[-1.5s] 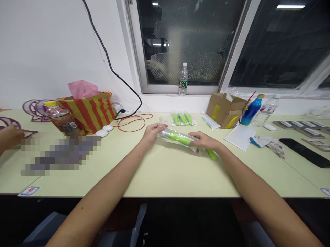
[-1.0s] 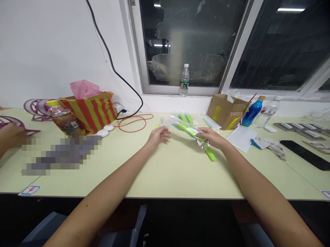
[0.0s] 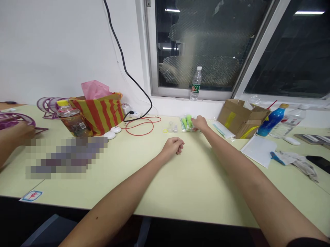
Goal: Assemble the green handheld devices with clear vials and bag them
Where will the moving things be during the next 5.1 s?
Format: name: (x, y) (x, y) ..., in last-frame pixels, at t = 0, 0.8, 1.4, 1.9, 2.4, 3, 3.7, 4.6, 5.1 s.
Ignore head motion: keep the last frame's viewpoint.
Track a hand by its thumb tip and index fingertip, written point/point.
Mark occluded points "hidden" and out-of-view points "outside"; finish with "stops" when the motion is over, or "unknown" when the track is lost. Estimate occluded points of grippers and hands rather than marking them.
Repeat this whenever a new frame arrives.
green device in clear bag: (194, 123) (204, 126) stops
green handheld device: (220, 158) (209, 147) (202, 154) (202, 154) (202, 152) (205, 150) (218, 158) (215, 158) (214, 156)
small yellow ring: (165, 130) (176, 140) (188, 149) (194, 147) (194, 146) (195, 145) (200, 142) (197, 143) (200, 141)
left hand: (183, 142)/(184, 145) (167, 132)/(165, 128) (186, 141)/(187, 143) (191, 143)/(191, 145) (193, 145)/(192, 147) (194, 146)/(190, 141) (191, 148)/(192, 141) (188, 145)/(190, 140) (188, 144)/(193, 139)
right hand: (191, 119)/(194, 120) (201, 148)/(203, 144) (192, 156)/(191, 140) (193, 154)/(194, 138) (193, 152)/(192, 144) (195, 147)/(197, 151) (200, 143)/(201, 144) (204, 146)/(198, 145) (197, 148)/(206, 149)

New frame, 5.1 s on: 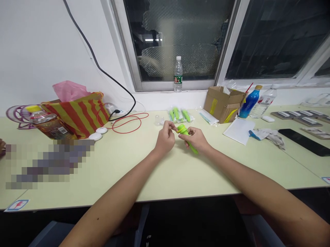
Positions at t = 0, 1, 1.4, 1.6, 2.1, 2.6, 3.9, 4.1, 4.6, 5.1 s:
left hand: (172, 134)/(174, 128) (172, 134)/(175, 127) (170, 133)/(174, 126) (171, 133)/(176, 125) (171, 133)/(176, 126) (175, 131)/(177, 125) (185, 135)/(185, 134) stops
right hand: (179, 136)/(188, 136) (180, 138)/(184, 132) (185, 134)/(183, 137) (183, 134)/(184, 134) (184, 136)/(183, 136) (191, 129)/(184, 132) (185, 134)/(184, 139) (185, 133)/(184, 139) (187, 132)/(184, 137) (189, 133)/(184, 137)

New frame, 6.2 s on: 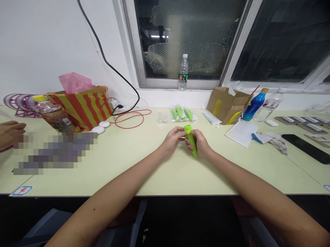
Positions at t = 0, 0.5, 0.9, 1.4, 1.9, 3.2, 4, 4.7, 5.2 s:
green handheld device: (192, 141) (191, 143) (192, 145) (193, 146) (194, 145) (193, 133) (189, 136) (185, 135) (186, 132)
small white vial insert: (165, 119) (165, 119) (165, 119) (165, 119) (165, 119) (164, 118) (180, 125) (184, 116) (179, 124)
left hand: (186, 133)/(185, 133) (188, 135)/(185, 134) (188, 135)/(186, 133) (188, 134)/(188, 135) (190, 134)/(191, 135) (165, 120)/(168, 113) (176, 122)/(177, 119) (159, 122)/(153, 111) (166, 123)/(159, 116)
right hand: (190, 132)/(188, 137) (187, 135)/(188, 138) (189, 133)/(188, 140) (189, 134)/(189, 142) (188, 132)/(182, 131) (187, 131)/(187, 131) (187, 137)/(190, 139) (179, 128)/(180, 130) (183, 134)/(186, 135)

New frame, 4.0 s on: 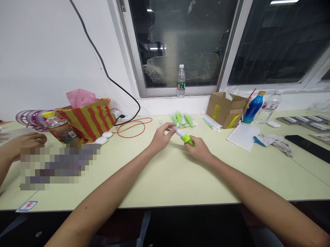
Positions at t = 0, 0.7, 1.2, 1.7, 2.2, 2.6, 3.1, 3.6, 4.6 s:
green handheld device: (190, 142) (186, 141) (187, 139) (186, 140) (185, 140) (185, 141) (186, 148) (185, 142) (184, 142)
small white vial insert: (179, 132) (183, 123) (179, 131) stops
clear vial cap: (160, 123) (160, 123) (160, 127) (169, 131) (173, 132) (173, 132) (175, 131) stops
left hand: (176, 130)/(176, 126) (159, 130)/(154, 120) (166, 130)/(160, 124) (176, 135)/(167, 125) (179, 136)/(171, 123) (179, 137)/(173, 126) (180, 135)/(177, 130) stops
right hand: (188, 144)/(191, 146) (179, 135)/(181, 137) (184, 141)/(187, 142) (181, 142)/(182, 136) (180, 142)/(179, 130) (180, 143)/(179, 132) (177, 139)/(181, 136) (177, 141)/(183, 143) (178, 140)/(182, 143)

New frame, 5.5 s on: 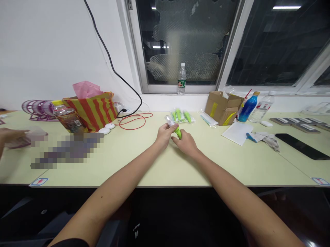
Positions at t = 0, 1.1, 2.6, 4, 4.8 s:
green handheld device: (179, 134) (174, 132) (179, 133) (175, 142) (169, 143)
clear bag with leaflet: (208, 119) (208, 119) (208, 119) (206, 119) (176, 115)
left hand: (177, 125)/(176, 125) (168, 107)/(166, 119) (177, 108)/(174, 116) (172, 125)/(171, 127) (174, 122)/(171, 123)
right hand: (173, 137)/(179, 138) (172, 136)/(176, 137) (174, 138)/(179, 140) (207, 127)/(214, 123) (186, 129)/(189, 119)

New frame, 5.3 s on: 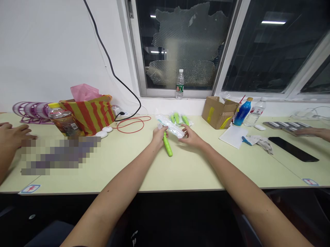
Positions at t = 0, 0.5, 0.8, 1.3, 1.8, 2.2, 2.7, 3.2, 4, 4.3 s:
green handheld device: (167, 144) (168, 144) (169, 144) (170, 146) (171, 147) (171, 155) (170, 155) (180, 118) (181, 113) (184, 115)
small white vial insert: hidden (162, 125) (164, 124) (166, 125) (168, 125) (180, 133) (180, 134) (165, 99) (167, 94) (175, 94)
clear vial cap: (160, 127) (161, 125) (164, 124) (166, 124) (168, 123) (181, 132) (180, 133) (164, 97) (166, 93) (174, 93)
clear bag with leaflet: (171, 126) (173, 126) (175, 127) (179, 128) (181, 129) (191, 143) (194, 141) (205, 154) (198, 151) (200, 151)
left hand: (169, 127)/(165, 127) (171, 126)/(166, 125) (174, 127)/(169, 125) (176, 128)/(171, 126) (178, 129)/(173, 126) (188, 139)/(185, 137) (187, 136)/(183, 138) (172, 94)/(170, 99) (177, 95)/(167, 90) (183, 99)/(176, 89)
right hand: (179, 140)/(180, 126) (183, 140)/(181, 133) (185, 140)/(183, 140) (189, 146)/(185, 144) (191, 145)/(187, 150) (190, 126)/(185, 126) (193, 126)/(191, 123) (190, 133)/(185, 137) (184, 132)/(181, 131) (188, 131)/(182, 130)

